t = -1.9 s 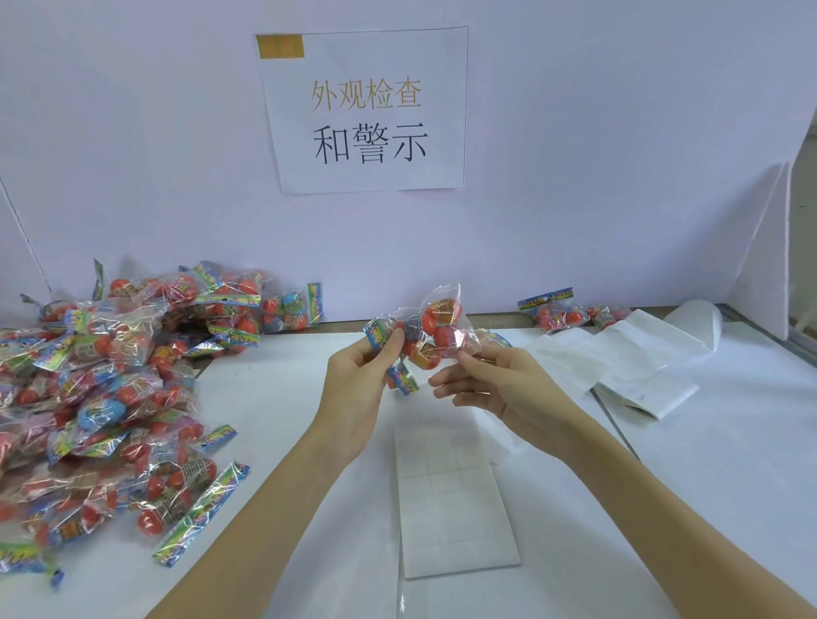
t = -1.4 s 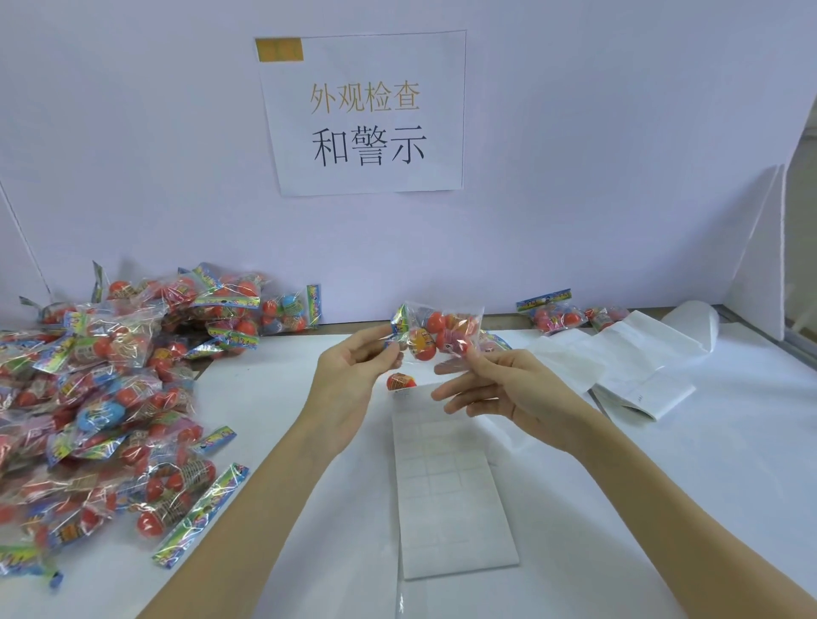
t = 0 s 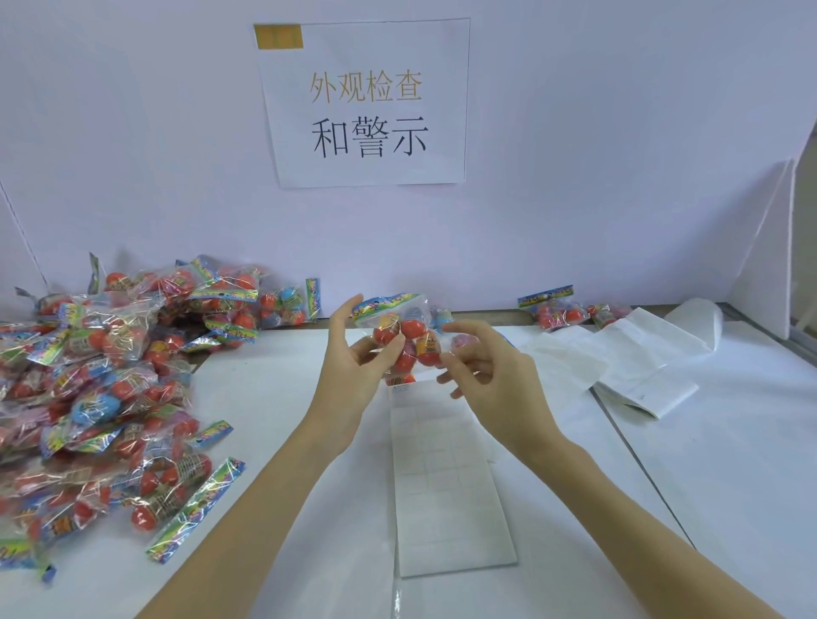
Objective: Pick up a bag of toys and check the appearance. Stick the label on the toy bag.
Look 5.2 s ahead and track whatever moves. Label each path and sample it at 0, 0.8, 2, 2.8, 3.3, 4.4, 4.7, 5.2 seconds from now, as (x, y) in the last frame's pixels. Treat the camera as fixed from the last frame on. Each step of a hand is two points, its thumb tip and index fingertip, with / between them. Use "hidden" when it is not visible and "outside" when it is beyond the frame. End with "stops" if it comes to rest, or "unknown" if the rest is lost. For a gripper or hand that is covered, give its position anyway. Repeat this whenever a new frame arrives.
clear bag of red toy eggs: (401, 334) (387, 330) (412, 334) (403, 330) (419, 339) (417, 326) (425, 355) (441, 348)
small white warning sticker: hidden (437, 362) (434, 361) (442, 359) (437, 375) (439, 355) (442, 390) hidden
left hand: (402, 335)/(367, 294) (420, 365)/(415, 357) (423, 365)/(430, 370) (411, 353)/(419, 316) (420, 378)/(441, 332) (427, 347)/(405, 285) (416, 334)/(417, 329) (376, 317)/(392, 325)
right hand: (447, 355)/(441, 333) (470, 362)/(458, 363) (453, 363)/(452, 359) (451, 352)/(451, 359) (442, 367)/(451, 371) (447, 346)/(443, 356) (433, 359)/(441, 377) (466, 336)/(460, 358)

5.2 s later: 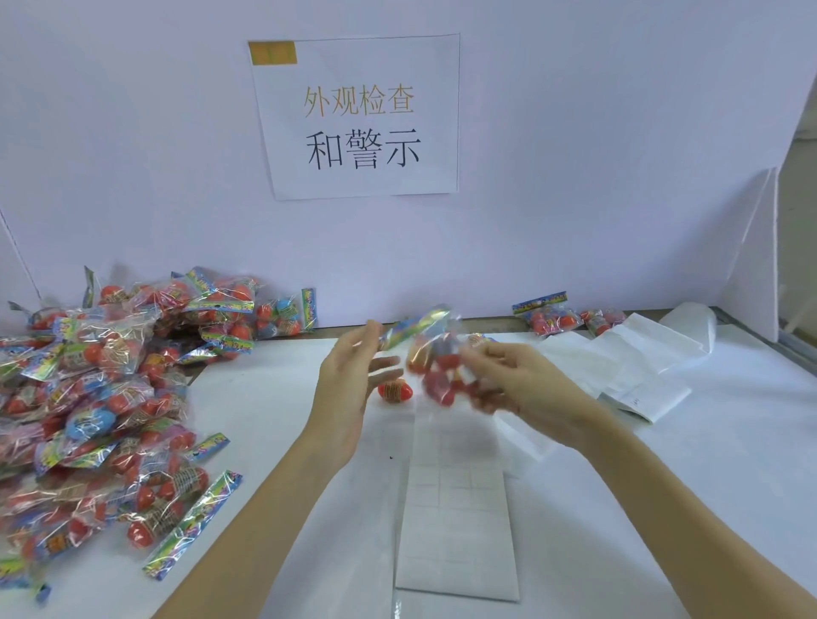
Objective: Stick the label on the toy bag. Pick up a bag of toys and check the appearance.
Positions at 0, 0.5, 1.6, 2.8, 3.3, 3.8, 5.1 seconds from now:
clear bag of red toy eggs: (480, 345) (480, 345) (480, 345) (480, 345) (468, 348) (487, 333) (430, 383)
white folded strip of warning labels: (457, 495) (457, 495) (466, 426) (424, 460) (426, 464) (446, 467) (442, 473)
left hand: (372, 327)/(388, 335) (460, 440)/(450, 399) (517, 441)/(494, 400) (403, 383)/(375, 363) (427, 390)/(425, 389) (470, 401)/(462, 399) (422, 358)/(431, 346)
right hand: (462, 344)/(456, 366) (495, 350)/(487, 355) (499, 347)/(493, 313) (434, 446)/(443, 432) (466, 377)/(453, 361) (502, 324)/(511, 314) (457, 348)/(447, 377)

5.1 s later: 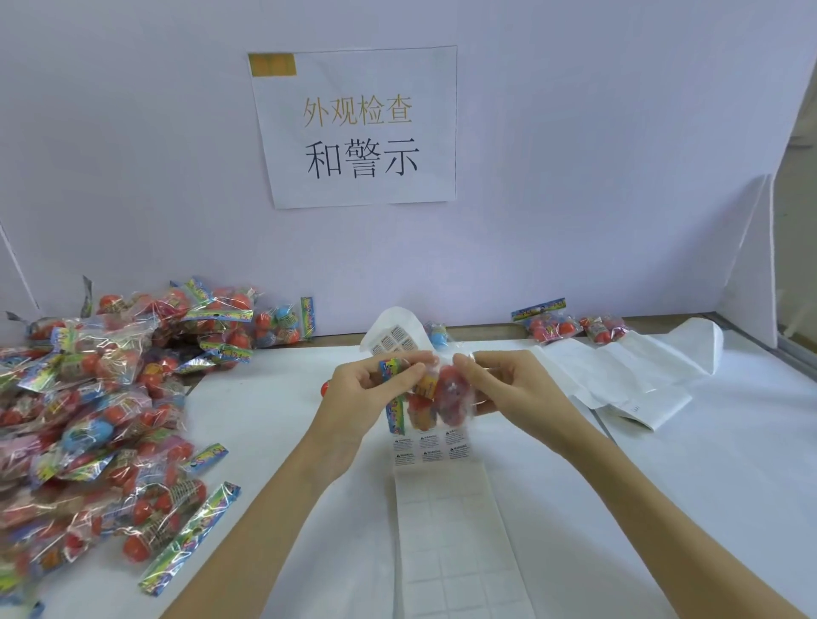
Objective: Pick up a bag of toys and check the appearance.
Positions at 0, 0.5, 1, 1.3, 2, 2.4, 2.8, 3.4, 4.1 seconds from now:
clear bag of red toy eggs: (430, 394) (428, 381) (438, 414) (437, 393) (415, 415) (417, 401) (467, 385) (426, 378) (417, 385)
left hand: (421, 367)/(430, 354) (397, 345)/(412, 355) (424, 368)/(430, 368) (404, 358)/(412, 361) (397, 358)/(391, 354) (382, 352)/(379, 349) (439, 393)/(443, 375) (398, 363)/(405, 365) (387, 348)/(399, 356)
right hand: (456, 356)/(447, 385) (457, 349)/(437, 368) (456, 361)/(443, 396) (452, 352)/(427, 376) (441, 374)/(423, 390) (437, 391)/(426, 400) (471, 354)/(464, 369) (453, 358)/(434, 378) (446, 365)/(425, 393)

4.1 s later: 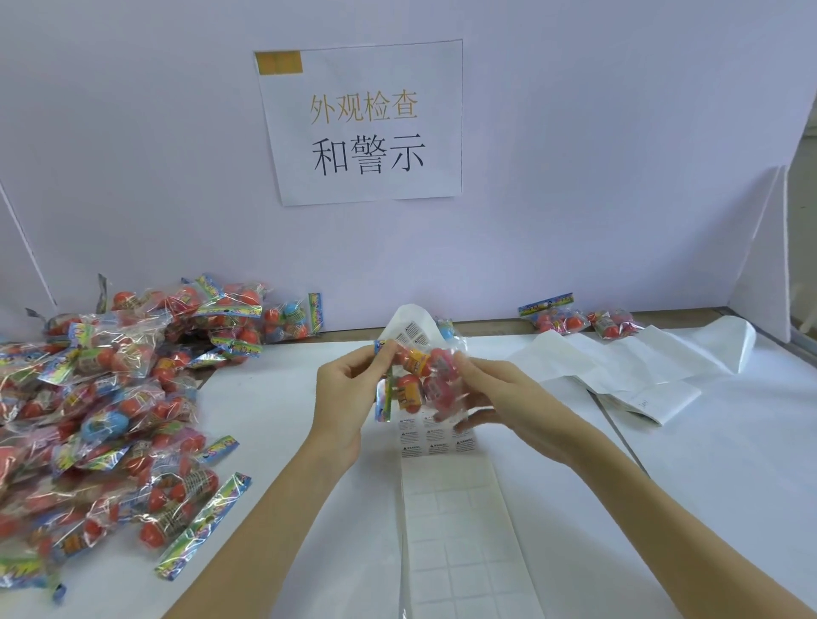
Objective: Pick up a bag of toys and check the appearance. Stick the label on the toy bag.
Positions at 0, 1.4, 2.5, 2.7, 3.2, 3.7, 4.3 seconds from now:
clear bag of red toy eggs: (423, 379) (419, 381) (416, 354) (422, 359) (426, 356) (351, 341) (354, 313)
left hand: (393, 343)/(406, 350) (404, 357)/(407, 357) (409, 354)/(406, 341) (411, 350)/(412, 346) (412, 359)/(416, 351) (336, 360)/(367, 327) (418, 347)/(370, 296)
right hand: (452, 359)/(432, 387) (452, 363)/(453, 381) (446, 362)/(440, 358) (445, 365)/(434, 371) (452, 371)/(438, 365) (451, 396)/(441, 376) (465, 391)/(444, 319)

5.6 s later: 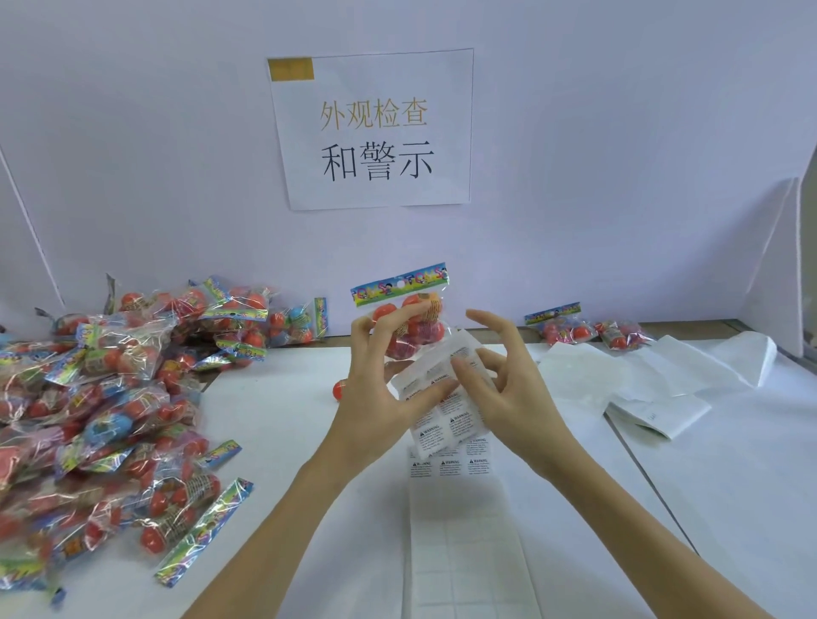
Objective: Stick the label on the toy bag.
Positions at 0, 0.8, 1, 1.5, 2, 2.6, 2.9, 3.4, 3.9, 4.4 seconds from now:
clear bag of red toy eggs: (407, 314) (409, 330) (408, 333) (406, 339) (400, 341) (364, 337) (367, 321) (418, 333) (418, 340) (425, 334)
small white warning sticker: hidden (458, 365) (458, 365) (457, 370) (455, 366) (464, 346) (468, 336) (445, 359) (443, 363) (447, 356)
left hand: (454, 377)/(426, 304) (448, 376)/(425, 309) (448, 378)/(422, 309) (442, 370)/(422, 311) (435, 363)/(413, 310) (404, 345)/(384, 310) (384, 339)/(377, 298) (429, 363)/(436, 314) (436, 360)/(440, 325) (435, 353)/(376, 276)
right hand: (457, 360)/(468, 311) (455, 374)/(451, 339) (457, 369)/(450, 346) (461, 368)/(466, 369) (461, 372)/(450, 353) (467, 349)/(465, 345) (478, 340)/(473, 328) (452, 357)/(460, 322) (449, 362)/(462, 327) (468, 347)/(450, 356)

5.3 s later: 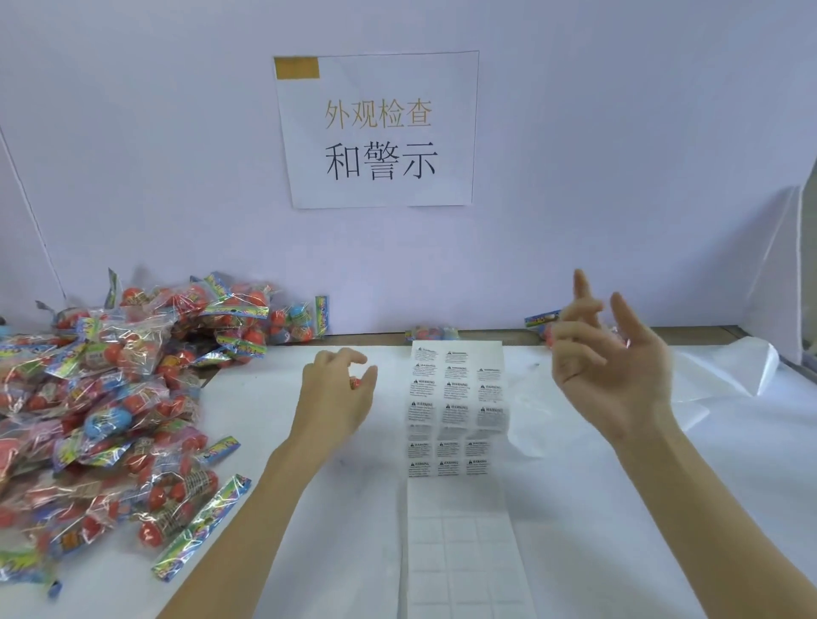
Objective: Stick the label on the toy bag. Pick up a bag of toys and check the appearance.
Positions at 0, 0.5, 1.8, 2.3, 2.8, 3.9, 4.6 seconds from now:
clear bag of red and blue toy eggs: (546, 327) (546, 327) (488, 367) (443, 400) (434, 385) (442, 403) (449, 380)
left hand: (369, 365)/(368, 361) (370, 389)/(356, 365) (424, 382)/(435, 387) (438, 373)/(438, 376) (405, 351)/(400, 366) (412, 342)/(409, 360) (448, 370)/(450, 360)
right hand: (598, 297)/(565, 278) (546, 366)/(549, 340) (516, 370)/(490, 359) (485, 367)/(479, 395) (465, 406)/(462, 379) (485, 380)/(452, 391) (480, 387)/(469, 393)

